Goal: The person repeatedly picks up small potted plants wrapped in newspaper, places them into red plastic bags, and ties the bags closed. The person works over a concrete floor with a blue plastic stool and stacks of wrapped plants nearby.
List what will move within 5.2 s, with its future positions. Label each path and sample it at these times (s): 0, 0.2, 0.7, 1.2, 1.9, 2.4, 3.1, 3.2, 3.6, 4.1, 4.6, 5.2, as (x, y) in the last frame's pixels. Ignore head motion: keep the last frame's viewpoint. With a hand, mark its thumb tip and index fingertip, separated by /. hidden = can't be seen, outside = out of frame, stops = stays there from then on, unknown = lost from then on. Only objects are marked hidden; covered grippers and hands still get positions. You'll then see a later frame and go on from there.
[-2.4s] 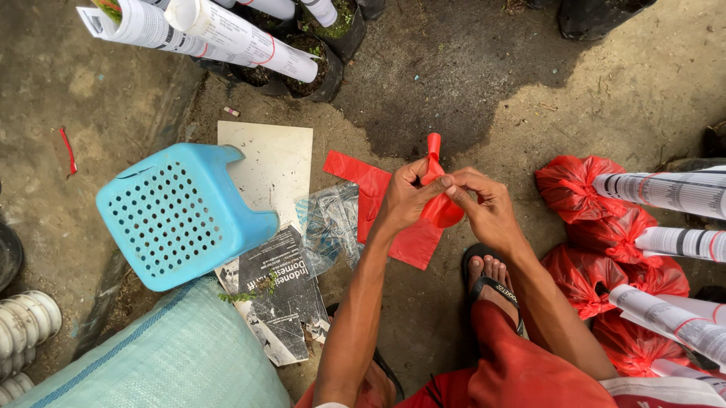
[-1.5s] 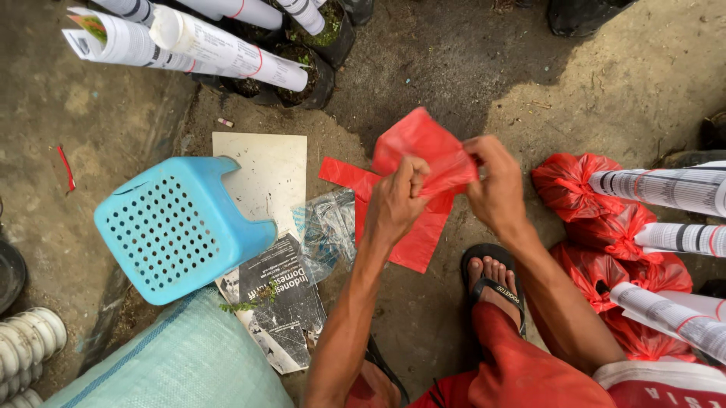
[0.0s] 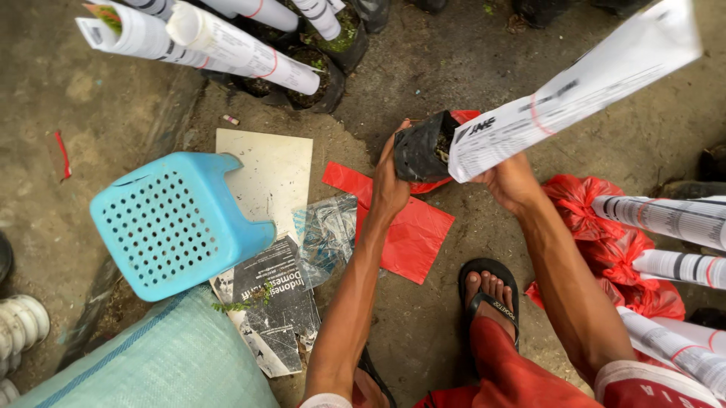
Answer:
red plastic bag: (445, 159) (407, 159) (412, 133) (422, 158) (444, 145) (443, 155) (427, 156) (431, 155) (429, 151) (433, 159) (428, 154) (421, 158)
paper-wrapped potted plant: (516, 122) (492, 101) (382, 143) (423, 89) (423, 92) (417, 103) (410, 99) (405, 99) (409, 97) (417, 99) (423, 95) (417, 100)
left hand: (403, 155)/(408, 126) (383, 158)/(382, 128) (388, 138)/(387, 135) (393, 141)/(390, 133) (418, 152)/(406, 163) (430, 183)/(430, 170) (435, 185)/(424, 154) (434, 182)/(423, 157) (425, 167)/(410, 149) (428, 181)/(418, 167) (400, 162)/(390, 175) (413, 164)/(401, 154)
right hand: (482, 139)/(468, 133) (471, 149)/(475, 158) (458, 161)/(473, 171) (464, 140)/(471, 150) (480, 132)/(484, 140) (478, 178)/(478, 169) (442, 177)/(435, 171) (442, 166)/(437, 164) (431, 158)/(431, 160) (437, 166)/(429, 175) (460, 136)/(467, 141) (439, 174)/(438, 163)

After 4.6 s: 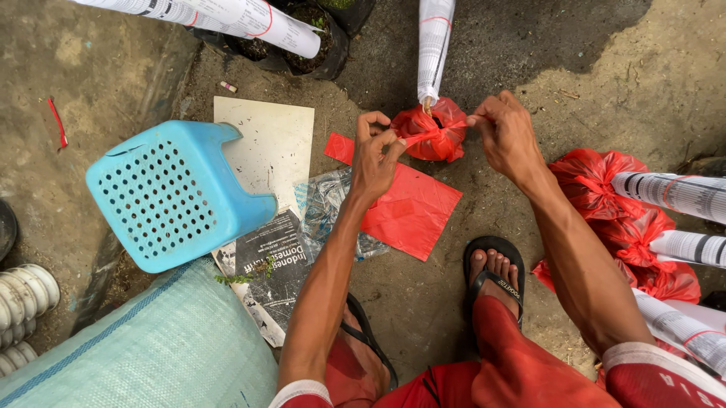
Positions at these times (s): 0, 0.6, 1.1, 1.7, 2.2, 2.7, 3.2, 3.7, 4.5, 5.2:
red plastic bag: (433, 131) (427, 136) (424, 132) (422, 135) (419, 138) (425, 144) (514, 209) (519, 210) (496, 198) (534, 202)
paper-wrapped potted plant: (431, 68) (424, 72) (423, 72) (422, 75) (431, 74) (449, 66) (619, 211) (635, 242) (464, 141) (640, 259)
left hand: (405, 139)/(394, 153) (417, 142)/(406, 131) (429, 147)/(413, 128) (420, 148)/(406, 142) (431, 152)/(420, 153) (438, 88)/(418, 74) (576, 240)/(589, 168) (627, 264)/(634, 227) (492, 141)/(480, 130) (603, 259)/(634, 229)
right hand: (468, 113)/(475, 119) (445, 152)/(444, 140) (436, 136)/(441, 133) (431, 148)/(427, 149) (431, 138)/(428, 148) (410, 176)/(463, 114) (494, 231)/(521, 211) (537, 247)/(558, 230) (486, 215)/(515, 177) (527, 244)/(584, 236)

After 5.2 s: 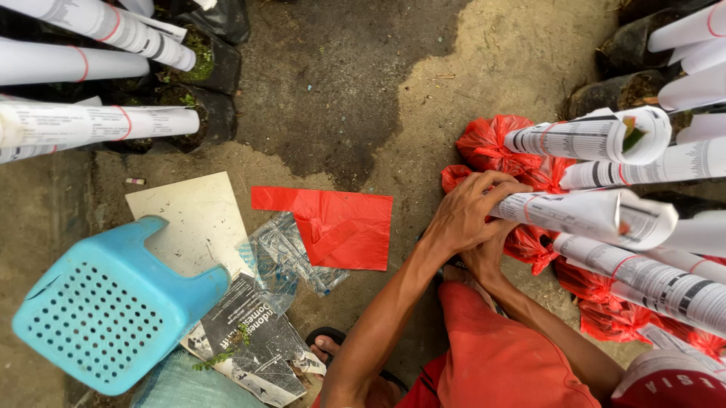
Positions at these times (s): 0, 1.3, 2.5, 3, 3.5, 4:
red plastic bag: (458, 181) (484, 181) stops
paper-wrapped potted plant: (544, 211) (510, 150) stops
red plastic bag: hidden (337, 236) (360, 213) (299, 173) (334, 144) (362, 109)
stack of flat red plastic bags: (338, 224) (329, 229) (254, 223) (254, 223) (286, 204) (266, 221)
left hand: (515, 222)/(528, 187) (308, 241)/(286, 230) (338, 224)/(337, 204) (274, 170)/(285, 190) (239, 202)/(247, 227) (215, 246)/(184, 235)
right hand: (461, 225)/(503, 201) (357, 228)/(359, 226) (348, 165)/(352, 163) (334, 178)/(347, 147) (363, 123)/(372, 127) (403, 83)/(412, 96)

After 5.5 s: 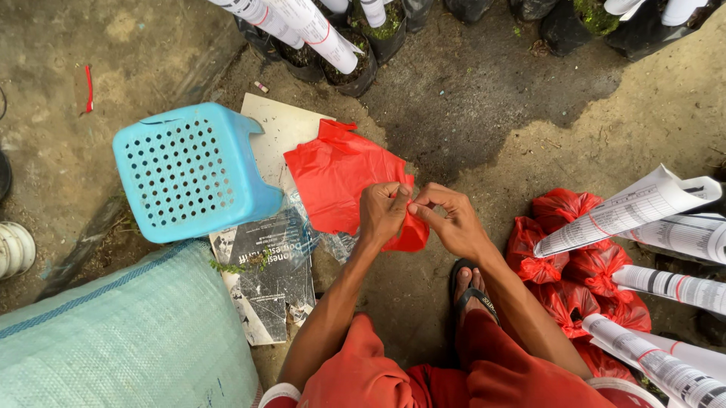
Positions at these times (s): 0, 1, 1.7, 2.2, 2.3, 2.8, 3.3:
red plastic bag: (408, 224) (411, 212) (414, 198) (405, 202) (404, 202) (414, 197) (419, 207)
left hand: (406, 183)/(391, 209) (417, 188)/(393, 204) (409, 187)/(400, 207) (380, 180)/(381, 202) (378, 182)/(384, 204) (393, 188)/(385, 203) (407, 179)/(394, 205)
right hand: (411, 209)/(414, 211) (422, 198)/(420, 201) (419, 209)/(424, 208) (425, 205)/(425, 207) (408, 218)/(410, 211) (435, 189)/(431, 193) (435, 206)/(448, 190)

